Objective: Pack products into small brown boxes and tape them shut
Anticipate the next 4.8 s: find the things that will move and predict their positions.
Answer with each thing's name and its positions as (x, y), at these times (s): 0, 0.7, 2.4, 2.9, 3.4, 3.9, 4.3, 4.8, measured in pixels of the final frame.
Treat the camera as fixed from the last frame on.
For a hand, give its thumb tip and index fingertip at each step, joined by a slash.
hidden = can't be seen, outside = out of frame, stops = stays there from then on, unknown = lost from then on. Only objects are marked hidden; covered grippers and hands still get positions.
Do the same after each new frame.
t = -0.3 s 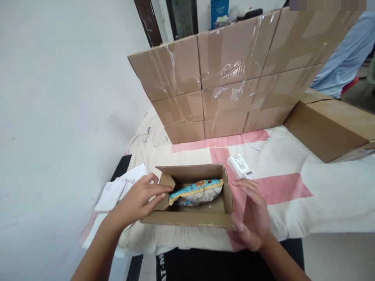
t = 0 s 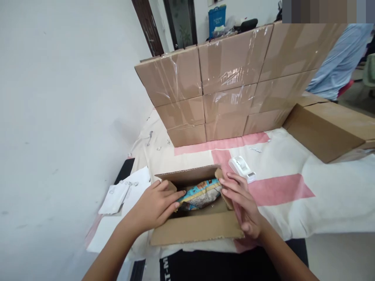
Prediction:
small brown cardboard box: (196, 209) (192, 194) (186, 172) stops
left hand: (176, 203)/(186, 194) (161, 199)/(144, 179) (264, 189)/(264, 166) (251, 177)/(241, 155) (251, 177)/(245, 162) stops
right hand: (243, 229)/(220, 192) (223, 188)/(225, 162) (251, 170)/(247, 172) (249, 169)/(246, 175) (250, 170)/(247, 175) (249, 169)/(247, 175) (250, 170)/(248, 175) (249, 165)/(249, 174)

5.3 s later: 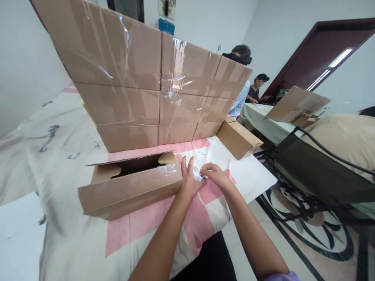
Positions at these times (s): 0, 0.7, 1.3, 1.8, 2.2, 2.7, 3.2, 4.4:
small brown cardboard box: (134, 186) (134, 186) (134, 186) (134, 186) (134, 186) (143, 182) (141, 180) (143, 178)
piece of clear tape: hidden hidden hidden (209, 178) (210, 180) (152, 170) (154, 159) (158, 157)
left hand: (201, 177)/(193, 158) (205, 178)/(192, 157) (204, 177)/(191, 158) (203, 177)/(200, 168) (211, 184)/(212, 184) (154, 161)/(157, 168) (150, 158)/(156, 158) (163, 161)/(164, 160)
right hand: (200, 171)/(202, 175) (203, 176)/(207, 185) (201, 178)/(208, 186) (210, 180)/(209, 181) (207, 182)/(205, 181) (172, 170)/(177, 147) (172, 162)/(167, 153) (173, 162)/(167, 153)

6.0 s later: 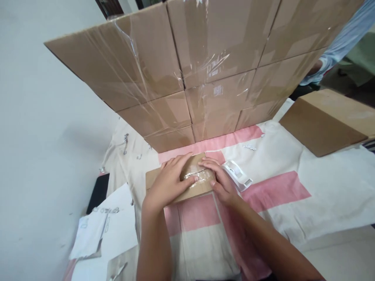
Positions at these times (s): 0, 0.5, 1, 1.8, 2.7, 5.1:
small brown cardboard box: (182, 180) (185, 180) (187, 178) (181, 191) stops
white paper sheet with small markings: (88, 236) (88, 236) (88, 236) (72, 247) outside hidden
left hand: (197, 175)/(194, 154) (198, 169)/(196, 155) (194, 163)/(196, 156) (115, 226)/(95, 228) (169, 279)/(162, 268) unknown
right hand: (210, 181)/(202, 167) (211, 186)/(205, 168) (203, 189)/(204, 170) (202, 209)/(206, 201) outside outside/(174, 276)

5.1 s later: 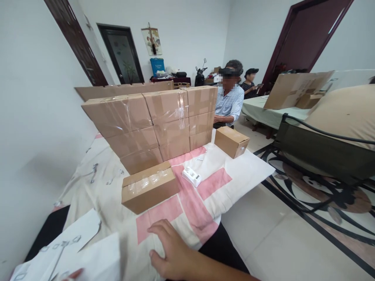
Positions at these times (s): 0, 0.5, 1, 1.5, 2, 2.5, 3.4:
small brown cardboard box: (150, 187) (150, 187) (150, 187) (150, 187) (151, 185) (141, 189) (142, 192)
small white label: hidden hidden hidden (190, 196) (177, 175) (174, 178) (174, 190)
right hand: (153, 259)/(146, 232) (160, 253)/(153, 236) (164, 248)/(162, 243) (186, 198)/(184, 199) (178, 176)/(177, 171) (177, 180)/(173, 177) (177, 193)/(177, 190)

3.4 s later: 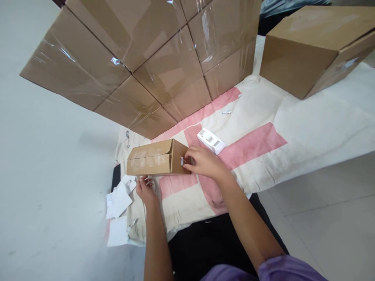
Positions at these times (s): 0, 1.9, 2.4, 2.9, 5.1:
small white label: (183, 162) (185, 166) stops
right hand: (186, 165)/(186, 162) (190, 167)/(193, 170) (190, 167)/(190, 171) stops

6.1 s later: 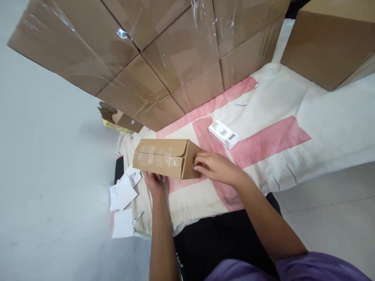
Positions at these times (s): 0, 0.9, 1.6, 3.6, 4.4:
small brown cardboard box: (167, 158) (166, 155) (166, 156) outside (353, 34)
right hand: (196, 167)/(197, 171) (194, 157)/(193, 136) (194, 160)/(190, 140) outside (322, 106)/outside

